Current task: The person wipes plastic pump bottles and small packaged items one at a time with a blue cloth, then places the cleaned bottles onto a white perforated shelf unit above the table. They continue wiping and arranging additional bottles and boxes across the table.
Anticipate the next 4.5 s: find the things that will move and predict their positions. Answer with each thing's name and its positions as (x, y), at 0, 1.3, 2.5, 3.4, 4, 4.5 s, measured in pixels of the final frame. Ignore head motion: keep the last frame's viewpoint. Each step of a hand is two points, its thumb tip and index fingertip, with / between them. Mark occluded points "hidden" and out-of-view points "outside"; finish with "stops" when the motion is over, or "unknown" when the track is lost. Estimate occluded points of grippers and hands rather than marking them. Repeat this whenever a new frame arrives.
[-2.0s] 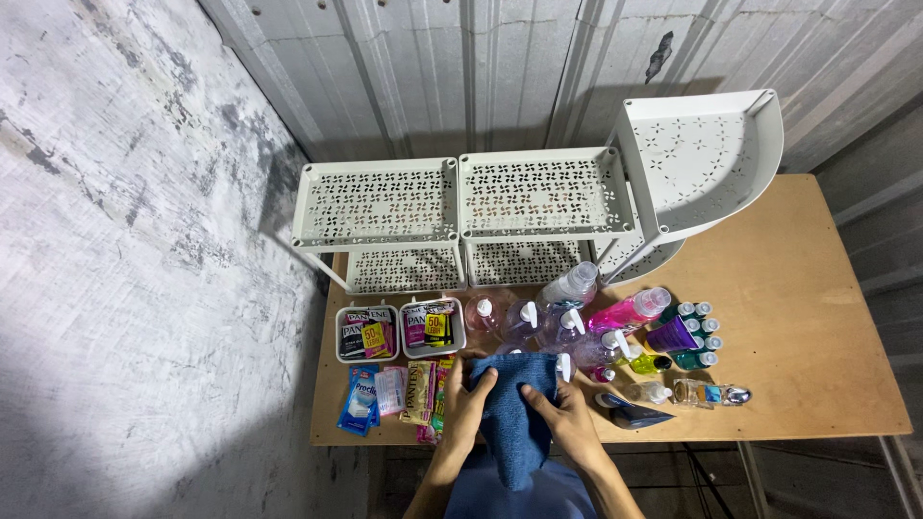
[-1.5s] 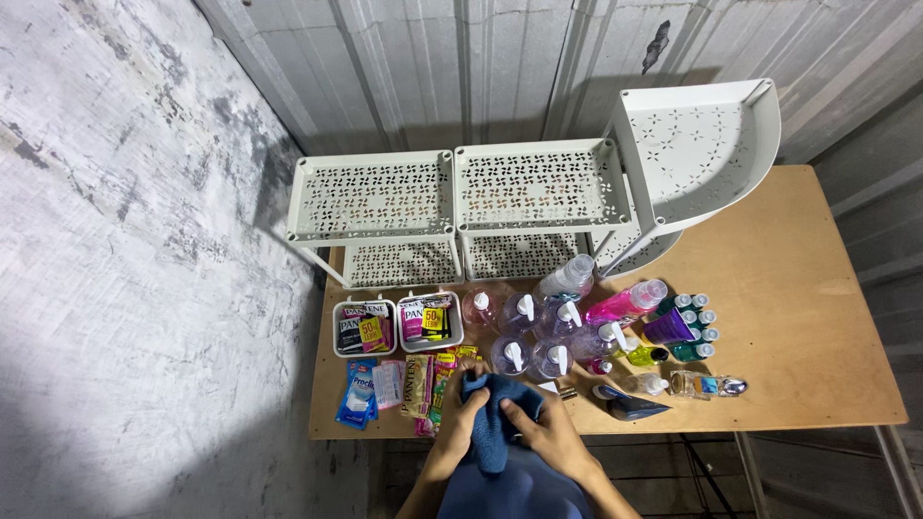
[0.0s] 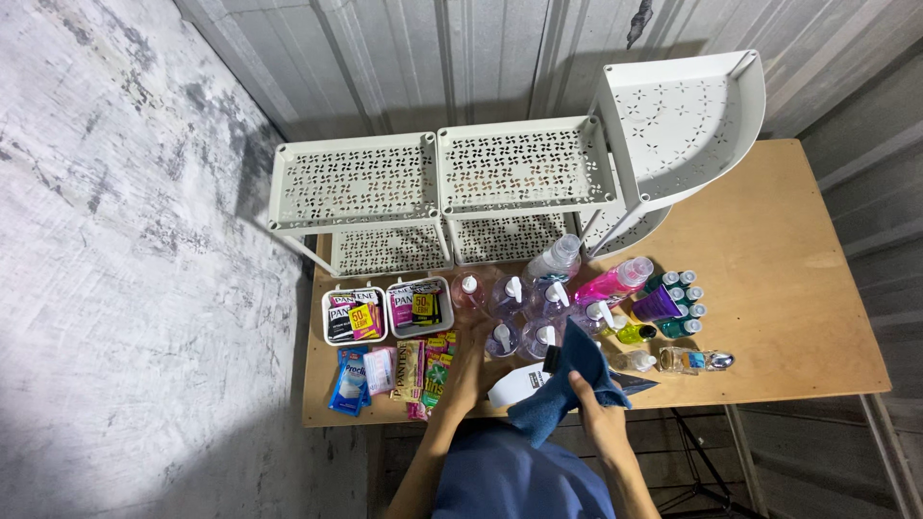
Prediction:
blue cloth: (568, 383) (510, 352) (487, 354) (498, 351) (515, 352) (516, 350)
clear purple pump bottle: (500, 339) (466, 342) (456, 332) (457, 336) (468, 325) (472, 329)
left hand: (511, 370)/(496, 321) (464, 353)/(460, 311) (438, 322)/(451, 289) (423, 322)/(443, 293) (454, 335)/(435, 290) (455, 338)/(444, 289)
right hand: (576, 377)/(571, 379) (491, 395)/(499, 356) (485, 401)/(483, 359) (486, 367)/(496, 326) (511, 351)/(503, 329) (519, 345)/(502, 337)

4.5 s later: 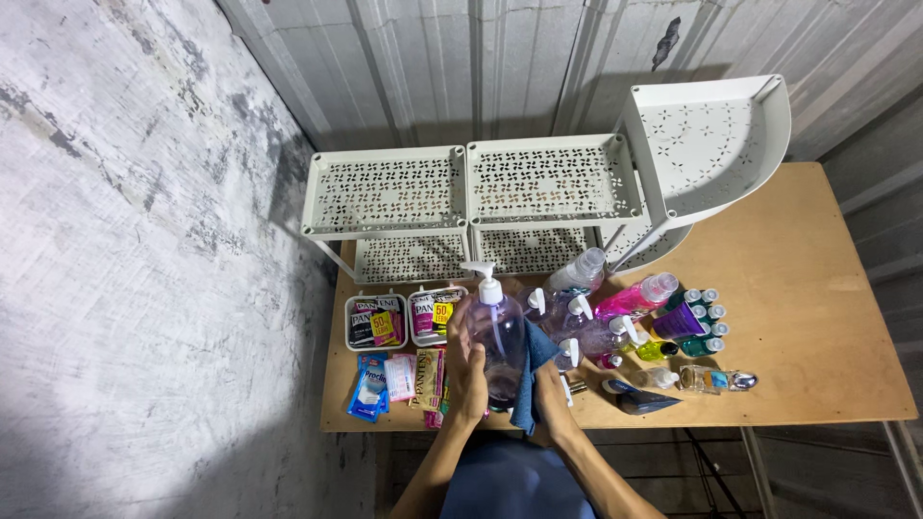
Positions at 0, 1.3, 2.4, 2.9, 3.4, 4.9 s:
blue cloth: (534, 363) (513, 403) (508, 382) (514, 380) (498, 383) (494, 396)
clear purple pump bottle: (498, 337) (483, 344) (482, 340) (483, 344) (474, 335) (482, 321)
left hand: (479, 346)/(467, 298) (475, 366)/(456, 298) (499, 337)/(475, 305) (478, 335)/(475, 307) (494, 356)/(451, 305) (499, 360)/(474, 293)
right hand: (536, 358)/(519, 349) (525, 357)/(493, 362) (490, 395)/(507, 338) (530, 345)/(500, 343) (522, 347)/(499, 346) (514, 358)/(501, 356)

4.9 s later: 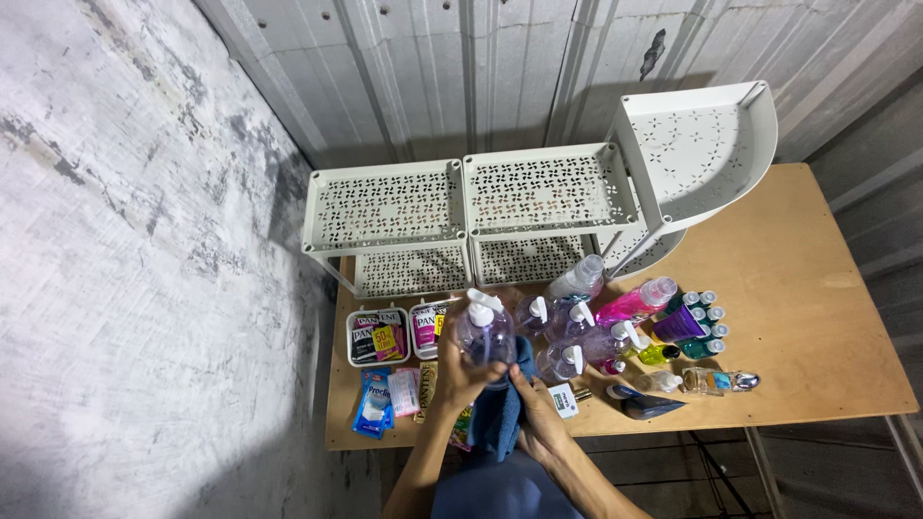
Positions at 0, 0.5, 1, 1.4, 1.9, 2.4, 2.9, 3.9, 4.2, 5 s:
blue cloth: (499, 407) (515, 373) (514, 384) (512, 388) (505, 398) (505, 410) (577, 444) (553, 373) (522, 364) (581, 353)
clear purple pump bottle: (486, 332) (482, 265) (500, 178) (487, 191) stops
clear purple pump bottle: (565, 360) (565, 360) (565, 360) (565, 360) (565, 360) (565, 360) (561, 361) (525, 351) (511, 340) (524, 342)
left hand: (504, 370)/(476, 304) (514, 298)/(478, 237) (510, 205)/(494, 147) (489, 219)/(482, 153) (498, 219)/(477, 157) (468, 225)/(456, 209) (558, 384)/(544, 338) (552, 382)/(515, 324) (526, 368)/(505, 325) (530, 356)/(505, 308)
right hand: (518, 368)/(505, 366) (540, 361)/(515, 356) (532, 377)/(524, 369) (531, 380)/(524, 373) (520, 389)/(513, 381) (515, 394)/(505, 397) (585, 433)/(588, 443) (557, 410)/(552, 369) (520, 394)/(526, 348) (596, 377)/(582, 341)

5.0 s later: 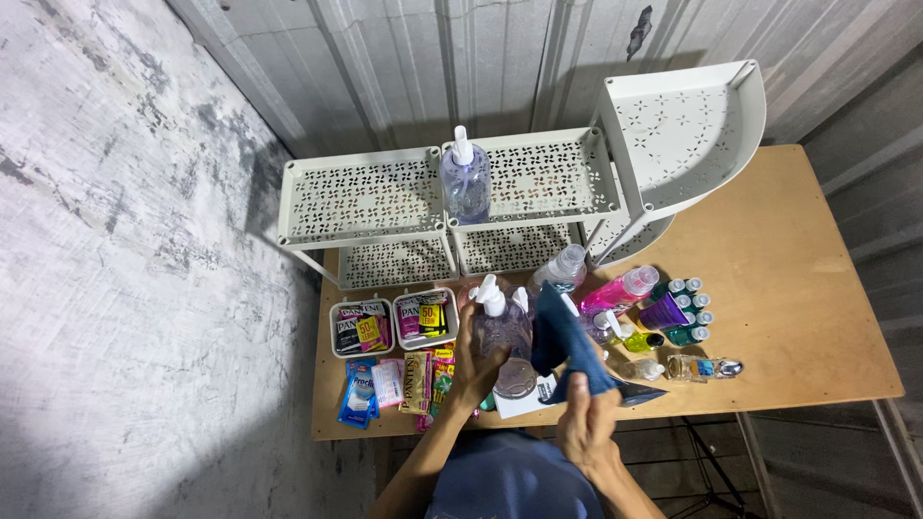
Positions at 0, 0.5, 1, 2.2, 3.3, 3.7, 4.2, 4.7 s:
blue cloth: (562, 343) (512, 325) (514, 323) (522, 336) (518, 368) (520, 380) (523, 355) (524, 344)
clear purple pump bottle: (503, 334) (491, 331) (487, 332) (489, 321) (494, 323) (497, 312) (499, 321) (515, 363)
left hand: (512, 347)/(488, 298) (502, 346)/(482, 300) (497, 353)/(476, 298) (513, 338)/(471, 294) (490, 351)/(480, 292) (507, 345)/(464, 275) (518, 345)/(484, 294) (517, 379)/(525, 324)
right hand: (576, 368)/(564, 331) (519, 357)/(521, 311) (505, 382)/(520, 336) (526, 389)/(512, 326) (509, 382)/(534, 331) (524, 353)/(514, 333) (529, 347)/(536, 313) (526, 350)/(544, 307)

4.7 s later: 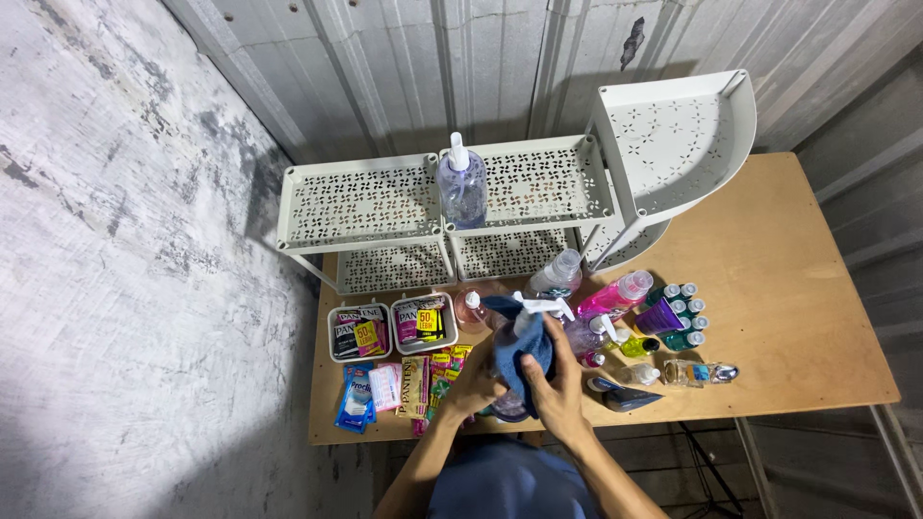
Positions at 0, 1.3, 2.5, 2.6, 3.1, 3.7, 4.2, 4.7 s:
blue cloth: (521, 349) (585, 383) (520, 402) (508, 403) (549, 236) (514, 209) (504, 171) (537, 181)
clear purple pump bottle: (461, 186) (461, 186) (461, 186) (461, 186) (461, 186) (463, 180) (458, 142) (458, 146)
clear purple pump bottle: (512, 368) (540, 424) (494, 363) (497, 358) (550, 197) (520, 171) (508, 133) (505, 139)
left hand: (514, 384)/(522, 329) (516, 391)/(577, 398) (466, 357)/(499, 300) (473, 348)/(489, 297) (476, 217)/(432, 175) (483, 208)/(442, 155) (478, 167)/(441, 110) (479, 175)/(412, 118)
right hand: (522, 354)/(540, 312) (576, 400)/(576, 354) (512, 397)/(529, 313) (505, 400)/(526, 309) (528, 235)/(583, 149) (499, 206)/(535, 146) (494, 166)/(518, 105) (533, 156)/(571, 105)

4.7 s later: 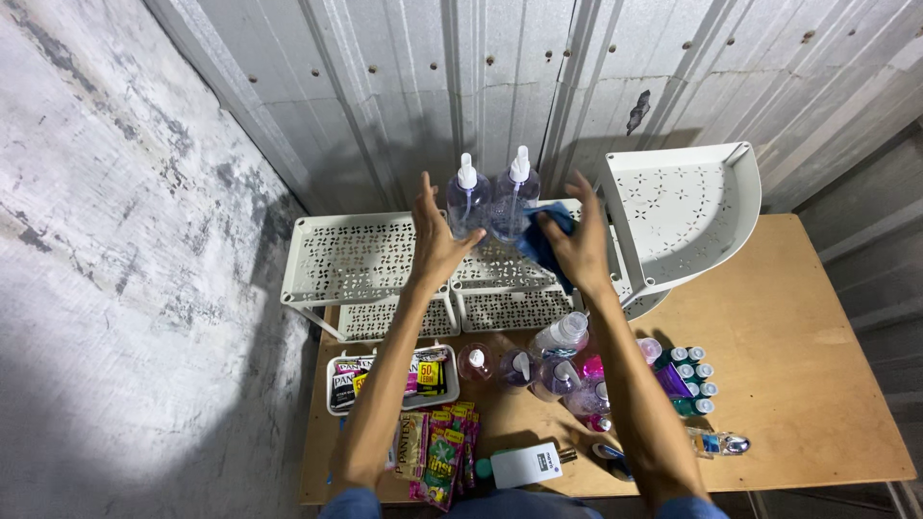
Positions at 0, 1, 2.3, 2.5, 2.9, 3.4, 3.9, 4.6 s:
blue cloth: (544, 239) (548, 449) (545, 440) (548, 435) (587, 418) (616, 418) (569, 398) (529, 405)
clear purple pump bottle: (516, 366) (516, 366) (517, 367) (521, 366) (522, 363) (503, 378) (532, 396) (506, 361)
left hand: (486, 230)/(423, 173) (492, 389)/(492, 367) (515, 364)/(512, 335) (511, 358)/(515, 335) (535, 390)/(514, 333) (524, 403)/(493, 342) (548, 432)/(521, 357) (503, 378)/(485, 336)
right hand: (540, 215)/(579, 169) (570, 437)/(565, 436) (556, 440)/(553, 415) (569, 434)/(560, 430) (635, 410)/(616, 408) (676, 412)/(651, 391) (589, 440)/(557, 425) (514, 431)/(529, 377)

